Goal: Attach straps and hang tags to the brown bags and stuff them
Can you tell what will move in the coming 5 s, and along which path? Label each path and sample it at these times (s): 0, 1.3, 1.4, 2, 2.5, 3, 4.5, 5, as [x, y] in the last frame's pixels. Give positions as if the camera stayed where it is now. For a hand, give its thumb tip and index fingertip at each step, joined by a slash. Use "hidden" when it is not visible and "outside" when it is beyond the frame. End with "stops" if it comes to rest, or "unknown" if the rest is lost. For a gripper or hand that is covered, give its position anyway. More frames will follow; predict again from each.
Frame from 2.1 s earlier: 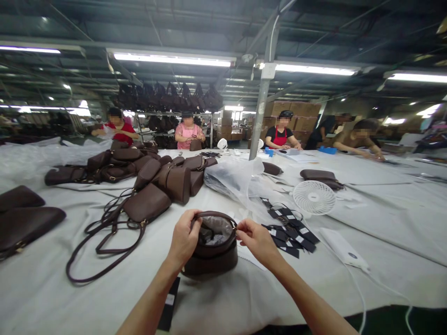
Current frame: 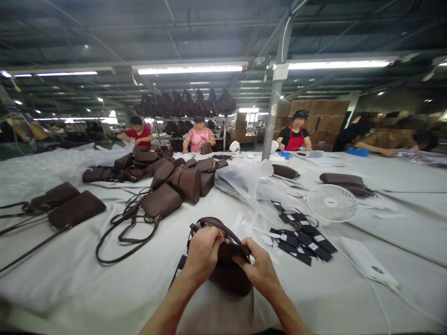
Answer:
brown leather crossbody bag: [223, 259] [236, 263] [241, 261] [234, 256] [243, 251] [244, 254] [245, 256] [255, 254]
left hand: [219, 236]/[222, 244] [214, 235]/[214, 243] [215, 239]/[216, 247] [220, 251]/[227, 241] [230, 247]/[241, 248] [243, 260]/[247, 254] [239, 262]/[242, 263] [253, 268]/[252, 267]
right hand: [237, 257]/[240, 256] [260, 255]/[268, 260] [264, 251]/[270, 254] [245, 255]/[246, 242] [239, 241]/[241, 249] [241, 243]/[244, 251] [259, 250]/[252, 246] [265, 253]/[263, 250]

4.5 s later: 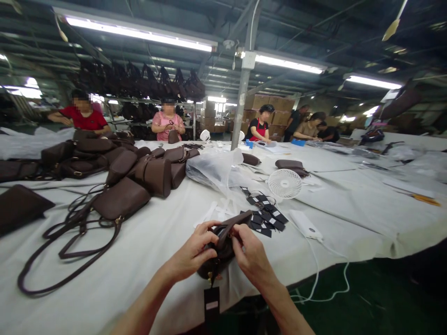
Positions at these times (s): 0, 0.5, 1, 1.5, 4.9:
brown leather crossbody bag: [222, 246] [231, 240] [230, 237] [227, 239] [309, 179]
brown leather crossbody bag: [121, 200] [121, 200] [121, 200] [121, 200] [192, 237]
left hand: [217, 252]/[219, 253] [229, 255]/[229, 255] [225, 252]/[230, 252] [223, 253]/[227, 238] [178, 256]/[180, 250]
right hand: [234, 236]/[228, 234] [240, 238]/[237, 236] [242, 226]/[241, 228] [225, 234]/[224, 234] [216, 247]/[214, 223]

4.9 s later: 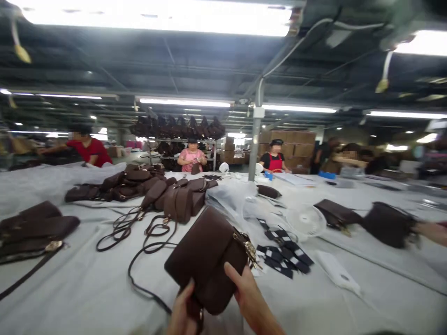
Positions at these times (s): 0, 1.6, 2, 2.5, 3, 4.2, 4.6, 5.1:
brown leather crossbody bag: [208, 260] [221, 261] [221, 265] [221, 265] [213, 272] [218, 276] [220, 277] [214, 273]
black hang tag: hidden [296, 252] [292, 276] [246, 270] [208, 265] [219, 265] [216, 266] [209, 265]
left hand: [195, 273]/[198, 269] [238, 281]/[238, 263] [247, 287]/[250, 305] [223, 315]/[223, 331] [189, 246]/[194, 241] [193, 248]/[193, 241] [194, 254]/[195, 257] [185, 244]/[187, 249]
right hand: [228, 265]/[228, 246] [308, 249]/[300, 254] [307, 275]/[295, 277] [222, 319]/[215, 303] [203, 255]/[210, 264] [199, 246]/[204, 250] [199, 246]/[201, 248] [192, 242]/[195, 250]

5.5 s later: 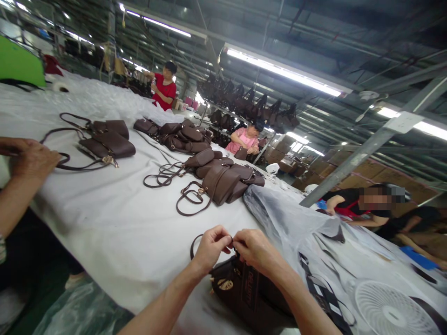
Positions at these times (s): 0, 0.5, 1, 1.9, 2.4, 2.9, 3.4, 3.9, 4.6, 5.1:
brown leather crossbody bag: [250, 296] [251, 298] [252, 298] [273, 283] [285, 282] [293, 298] [279, 307] stops
black hang tag: [251, 287] [251, 286] [252, 283] [243, 281] [236, 265] [234, 259] [233, 254] [231, 235] [222, 233] [219, 251]
right hand: [237, 242]/[234, 253] [240, 244]/[236, 255] [240, 244]/[237, 255] [239, 260]/[240, 266] [239, 273]/[242, 273] [239, 287]/[242, 287] [236, 255]/[231, 254] [234, 235]/[233, 241] [234, 239]/[228, 240] [232, 251]/[230, 235]

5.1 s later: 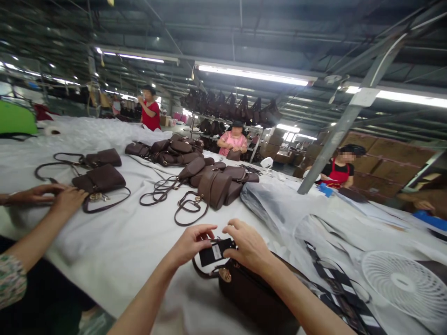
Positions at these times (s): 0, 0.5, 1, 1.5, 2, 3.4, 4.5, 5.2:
brown leather crossbody bag: [260, 294] [264, 297] [286, 296] [305, 258] outside hidden hidden [320, 319]
black hang tag: [215, 252] [209, 263] [213, 256] hidden hidden hidden hidden hidden
left hand: [211, 242]/[215, 225] [212, 259]/[223, 245] [215, 248]/[219, 249] [233, 304]/[237, 313] unknown
right hand: [228, 250]/[224, 235] [245, 265]/[236, 233] [270, 275]/[259, 242] [311, 245]/[307, 243] [312, 303]/[313, 306] [288, 199]/[283, 203] [301, 207]/[300, 182] [307, 245]/[279, 230]

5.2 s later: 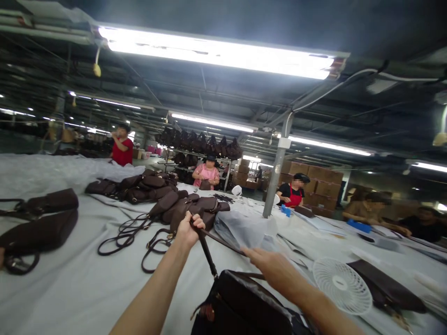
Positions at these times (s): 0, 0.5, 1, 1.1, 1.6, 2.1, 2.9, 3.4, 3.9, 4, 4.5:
brown leather crossbody bag: [248, 308] [233, 312] [231, 311] [231, 310] [231, 315] [232, 317] [233, 308] [235, 309] [237, 309] [241, 306] [249, 292]
left hand: [191, 211]/[193, 217] [239, 226]/[234, 227] [220, 218]/[216, 225] [221, 215]/[222, 223] [212, 208]/[204, 216] [237, 245]/[235, 235] [240, 256]/[240, 239] [237, 258]/[231, 260] [238, 245]/[229, 250] [239, 242]/[230, 246] [243, 248]/[229, 258]
right hand: [261, 263]/[241, 255] [233, 233]/[232, 236] [257, 230]/[250, 225] [249, 235]/[238, 227] [255, 247]/[252, 251] [248, 236]/[247, 238] [238, 242]/[223, 226] [252, 251]/[245, 238] [295, 330]/[297, 328] [295, 326]/[296, 329] [269, 303]/[263, 308]

